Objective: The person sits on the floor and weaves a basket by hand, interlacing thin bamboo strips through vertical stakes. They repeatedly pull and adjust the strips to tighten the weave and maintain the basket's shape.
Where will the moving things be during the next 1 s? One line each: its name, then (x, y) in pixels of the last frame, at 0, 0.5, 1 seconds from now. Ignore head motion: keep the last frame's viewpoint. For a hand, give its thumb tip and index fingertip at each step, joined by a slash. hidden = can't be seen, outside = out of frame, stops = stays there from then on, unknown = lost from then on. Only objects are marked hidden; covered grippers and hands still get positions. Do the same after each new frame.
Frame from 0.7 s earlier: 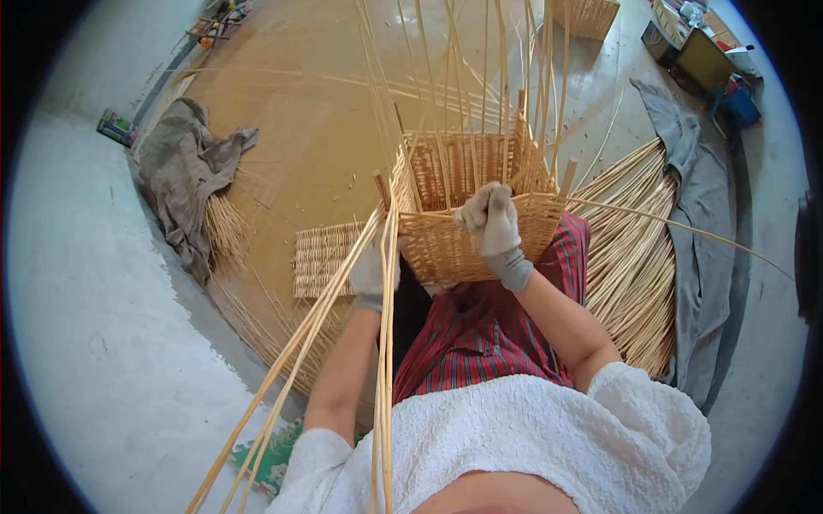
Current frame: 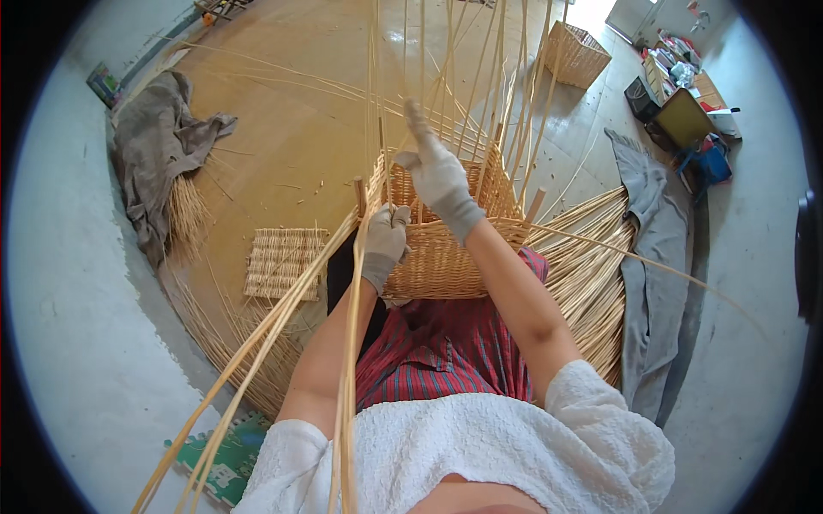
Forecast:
thin bamboo weaving strip: (401, 90) (590, 178) (462, 77)
left hand: (407, 211)/(403, 224) (409, 207)/(401, 210) (452, 211)/(440, 220)
right hand: (422, 165)/(423, 125) (484, 219)/(479, 223) (486, 151)/(497, 112)

